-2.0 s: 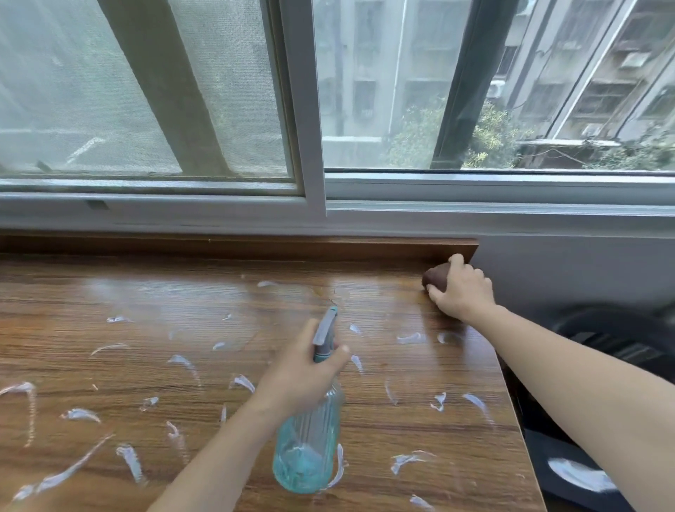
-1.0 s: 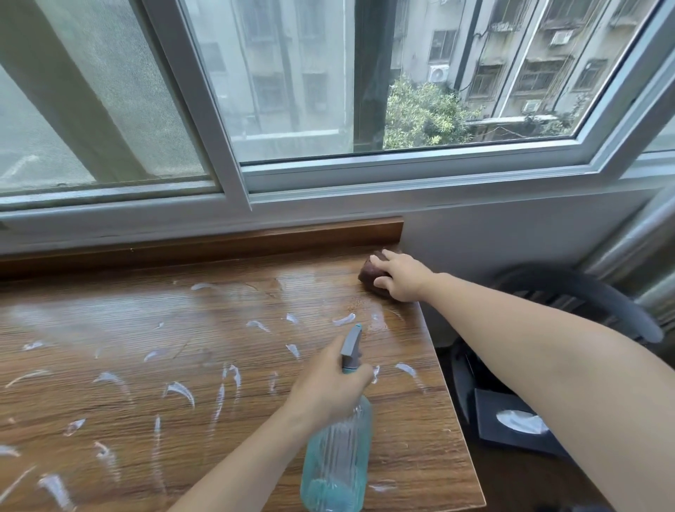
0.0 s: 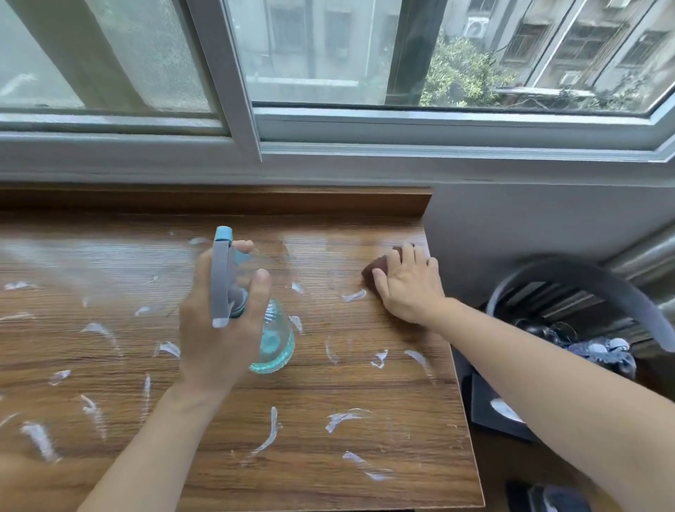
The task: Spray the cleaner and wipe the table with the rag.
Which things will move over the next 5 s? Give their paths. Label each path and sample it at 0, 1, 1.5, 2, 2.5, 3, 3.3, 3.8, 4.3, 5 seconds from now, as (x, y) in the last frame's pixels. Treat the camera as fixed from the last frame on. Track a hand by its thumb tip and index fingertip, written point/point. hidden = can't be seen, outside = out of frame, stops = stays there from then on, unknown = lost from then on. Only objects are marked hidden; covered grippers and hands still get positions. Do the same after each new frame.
clear turquoise spray bottle: (253, 315) (233, 283) (232, 283) (231, 280) (230, 281) (231, 278) (232, 280) (234, 281) (231, 282) (283, 444)
dark brown rag: (384, 273) (372, 264) (350, 293) (343, 235) (355, 305) (340, 226) (350, 278) (382, 226) (395, 236) (407, 301)
left hand: (261, 270)/(246, 249) (239, 249)/(230, 230) (238, 256)/(228, 230) (239, 255)/(228, 232) (239, 256)/(226, 228) (238, 254)/(224, 227) (240, 255)/(225, 228) (242, 257)/(227, 228) (238, 256)/(230, 229) (331, 384)/(327, 376)
right hand: (378, 269)/(393, 265) (366, 262)/(377, 253) (348, 310)/(351, 278) (335, 238)/(351, 224) (347, 318)/(358, 288) (325, 227)/(343, 225) (342, 288)/(353, 263) (368, 225)/(393, 222) (390, 242)/(405, 231) (410, 311)/(413, 279)

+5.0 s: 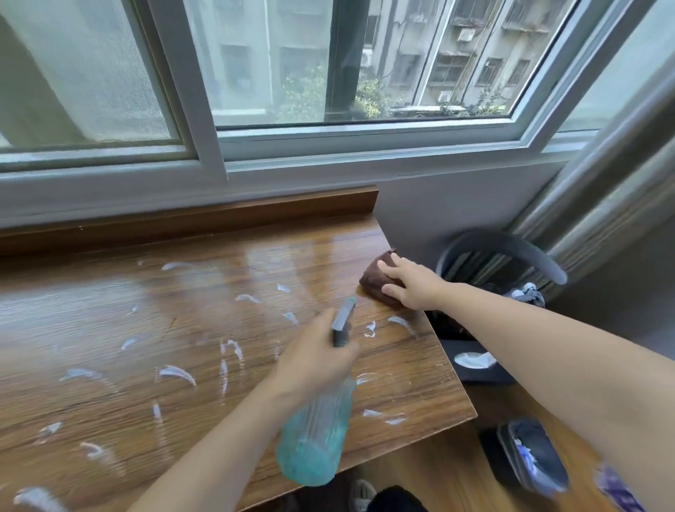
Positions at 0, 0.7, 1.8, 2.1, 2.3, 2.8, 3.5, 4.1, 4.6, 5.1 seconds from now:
clear turquoise spray bottle: (323, 403) (398, 470) (284, 321) (284, 323) (286, 326) (285, 327) (286, 327) (285, 327) (330, 491) outside
dark brown rag: (381, 279) (379, 265) (405, 343) (377, 289) (356, 268) (388, 353) (393, 352) (385, 293) (416, 355) (415, 355)
left hand: (350, 343)/(344, 339) (411, 405)/(406, 402) (290, 285)/(288, 265) (289, 291)/(286, 268) (289, 297)/(283, 274) (285, 299)/(280, 275) (288, 301)/(281, 277) (286, 301)/(282, 277) (342, 430)/(352, 418) (362, 489)/(363, 485)
right hand: (385, 285)/(381, 260) (382, 270)/(368, 250) (401, 358)/(406, 331) (369, 297)/(376, 274) (348, 278)/(360, 249) (389, 369)/(381, 334) (391, 366)/(392, 330) (384, 300)/(390, 275) (414, 367)/(416, 332) (414, 368)/(417, 335)

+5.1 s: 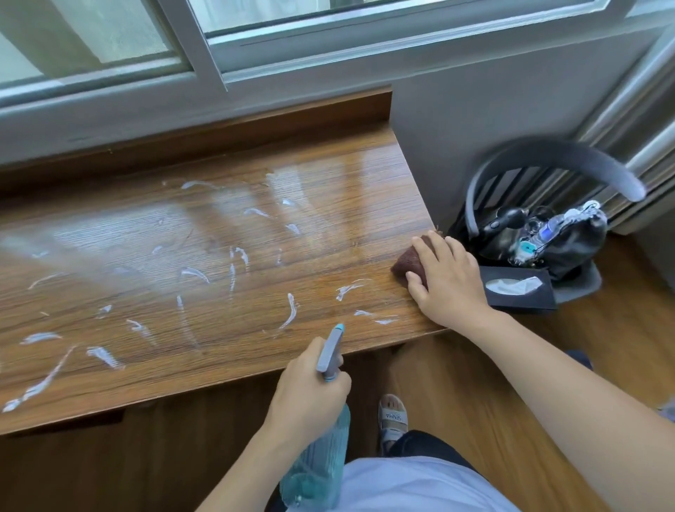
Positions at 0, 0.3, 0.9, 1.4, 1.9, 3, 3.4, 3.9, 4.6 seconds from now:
clear turquoise spray bottle: (320, 429) (320, 438) (212, 326) (221, 295) (227, 292) (232, 291) (225, 291) (224, 293) (261, 326)
dark brown rag: (415, 264) (416, 262) (357, 314) (339, 307) (332, 277) (349, 262) (351, 288) (340, 298) (321, 181)
left hand: (338, 367)/(338, 363) (358, 386)/(354, 376) (230, 283)/(226, 259) (222, 256)/(214, 236) (231, 255)/(220, 233) (244, 255)/(236, 231) (240, 254)/(231, 233) (245, 259)/(237, 235) (269, 274)/(262, 272)
right hand: (411, 275)/(420, 244) (410, 274)/(419, 240) (350, 329)/(362, 293) (339, 320)/(330, 286) (329, 292)/(329, 260) (340, 274)/(345, 243) (345, 302)/(360, 270) (331, 311)/(351, 277) (313, 189)/(325, 173)

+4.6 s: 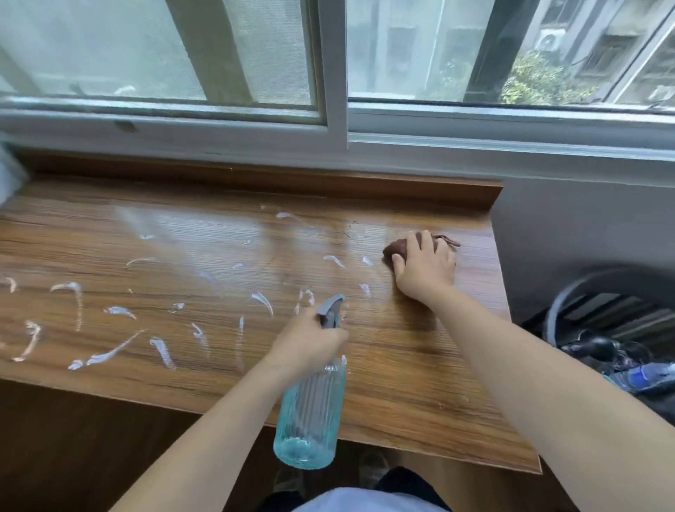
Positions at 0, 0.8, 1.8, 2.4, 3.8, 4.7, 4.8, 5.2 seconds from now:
clear turquoise spray bottle: (315, 391) (270, 290) (265, 281) (264, 281) (271, 331) (245, 261) stops
dark brown rag: (406, 251) (368, 305) (374, 230) (364, 291) (379, 302) (329, 249) (332, 275) (334, 207)
left hand: (338, 338)/(332, 334) (281, 260)/(281, 236) (273, 259)/(271, 235) (272, 258)/(270, 237) (298, 283)/(296, 273) (251, 241)/(247, 216) stops
right hand: (397, 257)/(412, 244) (360, 322)/(368, 291) (368, 232)/(381, 215) (361, 308)/(374, 286) (375, 317)/(387, 295) (324, 260)/(328, 241) (328, 288)/(332, 265) (324, 205)/(337, 200)

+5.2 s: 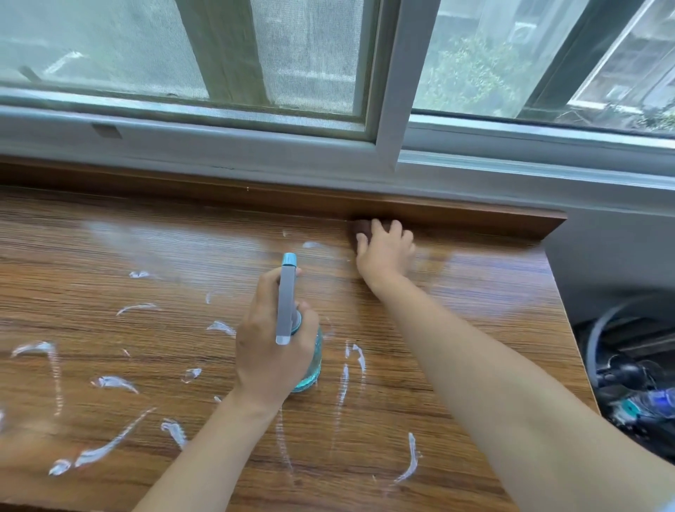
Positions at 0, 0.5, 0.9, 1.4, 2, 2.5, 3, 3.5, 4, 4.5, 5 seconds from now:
clear turquoise spray bottle: (296, 335) (294, 336) (294, 389) outside outside outside (255, 495) (246, 457) (244, 470) (245, 452) (247, 451)
dark brown rag: (371, 235) (388, 324) (392, 273) (445, 350) (454, 374) (461, 388) (389, 491) (396, 446) (404, 367) (361, 490) (362, 293)
left hand: (301, 304)/(299, 273) (299, 306)/(296, 274) (317, 334)/(323, 317) (312, 442)/(310, 437) outside outside (281, 437)/(270, 407) (264, 411)/(250, 387) (259, 426)/(251, 394) (264, 416)/(253, 384) (266, 407)/(255, 377)
right hand: (362, 235)/(374, 226) (386, 339)/(382, 310) (387, 278)/(391, 259) (440, 363)/(449, 333) (450, 383)/(460, 352) (456, 402)/(466, 366) outside/(388, 459) (386, 466)/(396, 425) (392, 375)/(411, 348) outside/(361, 461) (350, 306)/(364, 279)

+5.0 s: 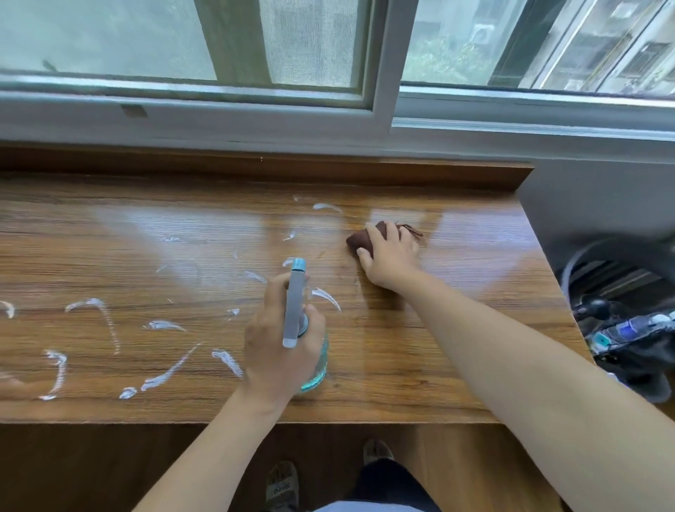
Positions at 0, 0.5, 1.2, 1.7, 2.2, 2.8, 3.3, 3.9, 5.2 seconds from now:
clear turquoise spray bottle: (303, 337) (302, 336) (302, 324) (283, 337) (262, 435) (222, 369) (217, 333) (226, 335) (187, 305)
dark brown rag: (370, 240) (379, 364) (341, 243) (368, 337) (371, 274) (332, 369) (330, 250) (316, 332) (304, 332)
left hand: (312, 306)/(304, 277) (310, 306)/(301, 278) (306, 292)/(302, 267) (302, 287)/(299, 274) (292, 372)/(287, 363) (240, 318)/(242, 299) (221, 289)/(219, 268) (232, 290)/(229, 270) (201, 260)/(203, 242)
right hand: (362, 250)/(370, 229) (375, 389)/(370, 344) (338, 249)/(338, 229) (364, 352)/(365, 318) (365, 284)/(375, 259) (322, 386)/(336, 343) (320, 260)/(333, 238) (313, 353)/(309, 321) (293, 348)/(309, 315)

